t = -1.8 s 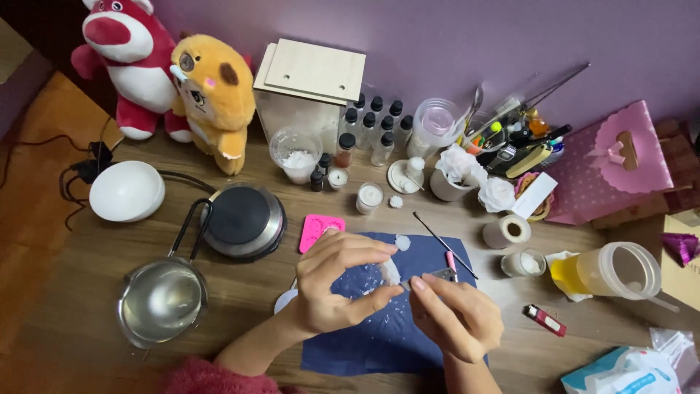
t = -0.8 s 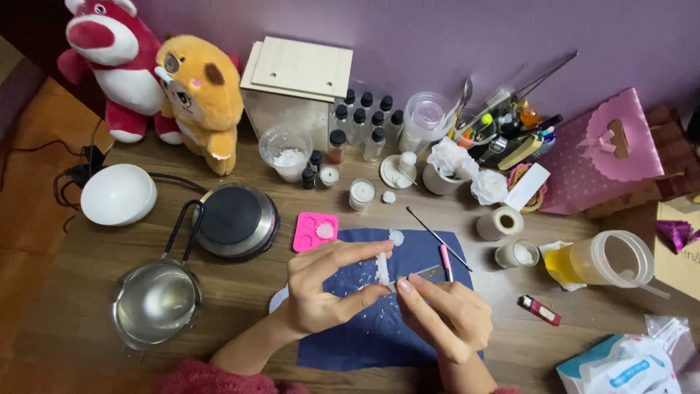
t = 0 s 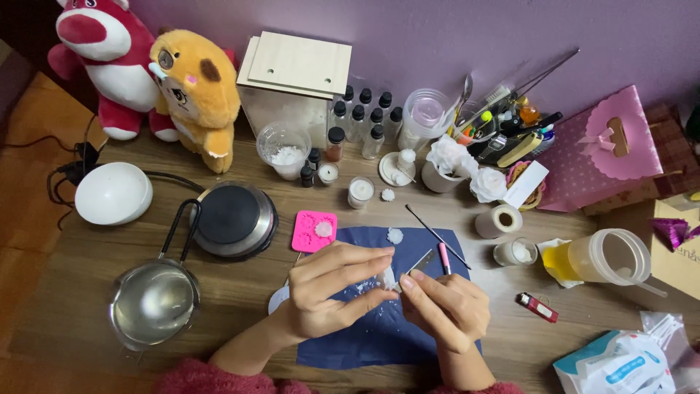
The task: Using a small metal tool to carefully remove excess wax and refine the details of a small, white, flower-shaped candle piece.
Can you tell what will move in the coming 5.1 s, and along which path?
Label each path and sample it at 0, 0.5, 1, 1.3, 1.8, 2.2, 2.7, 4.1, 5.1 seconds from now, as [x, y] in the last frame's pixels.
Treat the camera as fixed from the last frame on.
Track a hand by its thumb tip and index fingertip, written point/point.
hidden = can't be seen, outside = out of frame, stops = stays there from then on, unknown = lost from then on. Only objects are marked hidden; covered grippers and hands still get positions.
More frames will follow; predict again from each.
small flat metal blade: [417, 266] [417, 269] hidden hidden hidden [419, 283] [422, 288] [420, 274] [428, 284]
left hand: [397, 292]/[389, 264] [400, 302]/[395, 266] [398, 300]/[392, 264] [387, 281]/[377, 253] [386, 286]/[375, 250] [391, 292]/[385, 260] [389, 293]/[385, 262] [397, 308]/[394, 271] [395, 292]/[392, 262]
right hand: [408, 282]/[406, 281] [406, 294]/[409, 284] [414, 280]/[405, 283] [413, 281]/[398, 277] [421, 277]/[409, 283] [410, 295]/[405, 291] [408, 301]/[404, 295] [407, 299]/[407, 288] [429, 290]/[417, 290]

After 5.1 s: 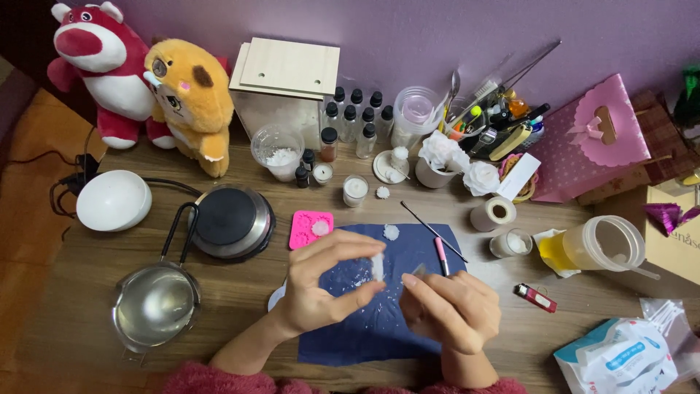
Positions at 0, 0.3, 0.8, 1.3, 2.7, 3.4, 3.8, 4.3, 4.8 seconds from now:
white wax flower piece: [377, 267] [357, 255] [368, 264] [374, 269] stops
left hand: [385, 282]/[381, 252] [367, 265]/[359, 237] [376, 278]/[370, 248] [380, 284]/[377, 252] [368, 283]/[385, 264] [373, 280]/[388, 270] [375, 280]/[388, 271] [376, 280]/[387, 267] [374, 289]/[380, 274]
right hand: [419, 280]/[407, 280] [419, 280]/[408, 276] [398, 268]/[394, 264] [401, 267]/[396, 267] [403, 273]/[396, 273] [404, 271]/[392, 275] [405, 270]/[390, 275] [398, 277]/[392, 274] [405, 287]/[402, 285]

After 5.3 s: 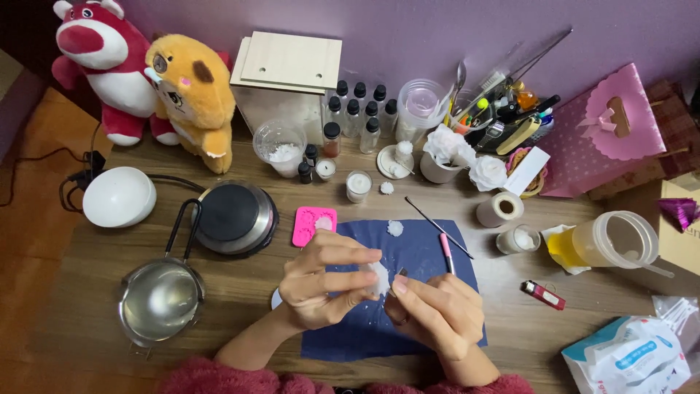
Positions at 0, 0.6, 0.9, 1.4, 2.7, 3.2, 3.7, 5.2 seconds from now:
white wax flower piece: [377, 278] [378, 276] [373, 269] [373, 269] [382, 288] [383, 285] [361, 253] [378, 264]
small flat metal blade: [400, 278] [400, 275] [405, 272] [405, 269] [401, 267] [421, 266] hidden hidden
left hand: [375, 291]/[374, 278] [378, 284]/[376, 276] [375, 276]/[366, 259] [375, 275]/[369, 258] [385, 291]/[379, 279] [392, 302]/[378, 274] [373, 264]/[361, 239] [381, 274]/[381, 250]
right hand: [400, 289]/[399, 284] [402, 289]/[397, 284] [400, 287]/[398, 281] [394, 285]/[394, 278] [401, 287]/[399, 283] [408, 289]/[413, 284] [416, 275]/[413, 265] [409, 267]/[404, 263]

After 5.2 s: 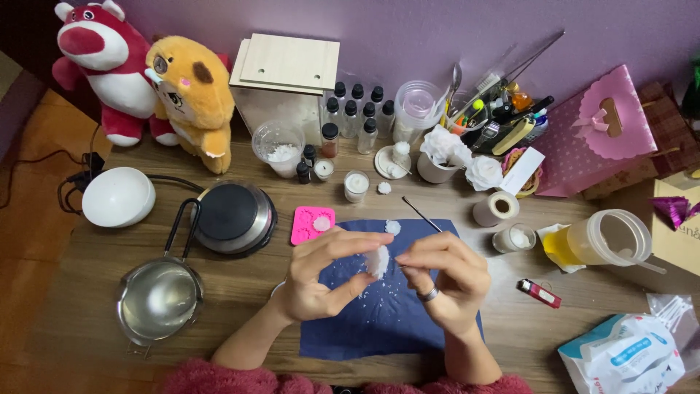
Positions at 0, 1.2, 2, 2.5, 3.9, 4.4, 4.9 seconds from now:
white wax flower piece: [376, 260] [379, 281] [379, 277] [374, 285] [377, 295] [380, 297] [382, 297]
left hand: [379, 271]/[379, 247] [383, 297]/[385, 270] [384, 294]/[384, 264] [381, 298]/[374, 273] [383, 309]/[375, 290] [386, 309]/[377, 292] [387, 305]/[380, 292]
right hand: [407, 264]/[402, 260] [409, 271]/[395, 277] [404, 272]/[398, 272] [394, 296]/[400, 285] [400, 305]/[407, 295] [393, 306]/[399, 294] [392, 301]/[397, 288]

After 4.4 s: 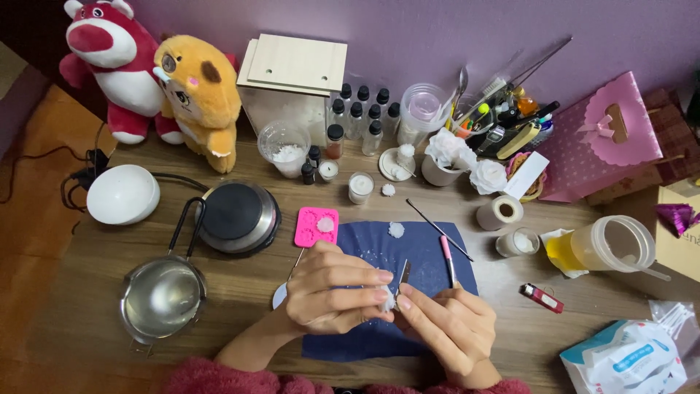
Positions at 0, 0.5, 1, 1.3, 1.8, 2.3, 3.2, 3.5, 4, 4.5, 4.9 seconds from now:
white wax flower piece: [386, 300] [388, 300] [377, 286] [368, 277] [380, 289] [382, 291] [383, 291] [380, 279] [386, 289] [385, 297] [387, 297]
small flat metal blade: [402, 278] [397, 272] [414, 276] hidden hidden hidden [401, 269] [420, 280] [416, 267] [419, 280] [419, 281]
left hand: [391, 312]/[383, 295] [392, 308]/[386, 294] [388, 306]/[374, 280] [379, 297]/[366, 269] [385, 313]/[386, 274] [387, 315]/[389, 277] [388, 315]/[387, 279] [386, 299]/[378, 272] [390, 308]/[386, 272] [393, 311]/[386, 280] [392, 306]/[387, 281]
right hand: [398, 309]/[404, 296] [397, 304]/[402, 291] [415, 293]/[417, 290] [410, 292]/[415, 285] [410, 290]/[399, 288] [413, 285]/[401, 287] [412, 285]/[401, 289] [425, 287]/[425, 285] [410, 292]/[409, 285] [404, 307]/[408, 296] [405, 301]/[407, 295]

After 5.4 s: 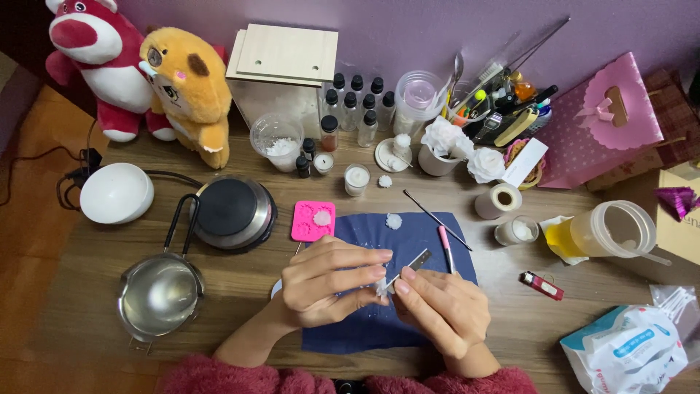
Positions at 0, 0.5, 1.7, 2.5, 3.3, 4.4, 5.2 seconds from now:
white wax flower piece: [381, 287] [387, 287] [371, 258] [369, 254] [374, 259] stops
left hand: [387, 295]/[381, 273] [388, 289]/[386, 275] [376, 269]/[372, 246] [372, 266]/[373, 247] [375, 271]/[377, 256] stops
right hand: [399, 291]/[403, 282] [401, 279]/[403, 275] [411, 268]/[400, 267] [399, 273]/[404, 269] [396, 265]/[398, 264] stops

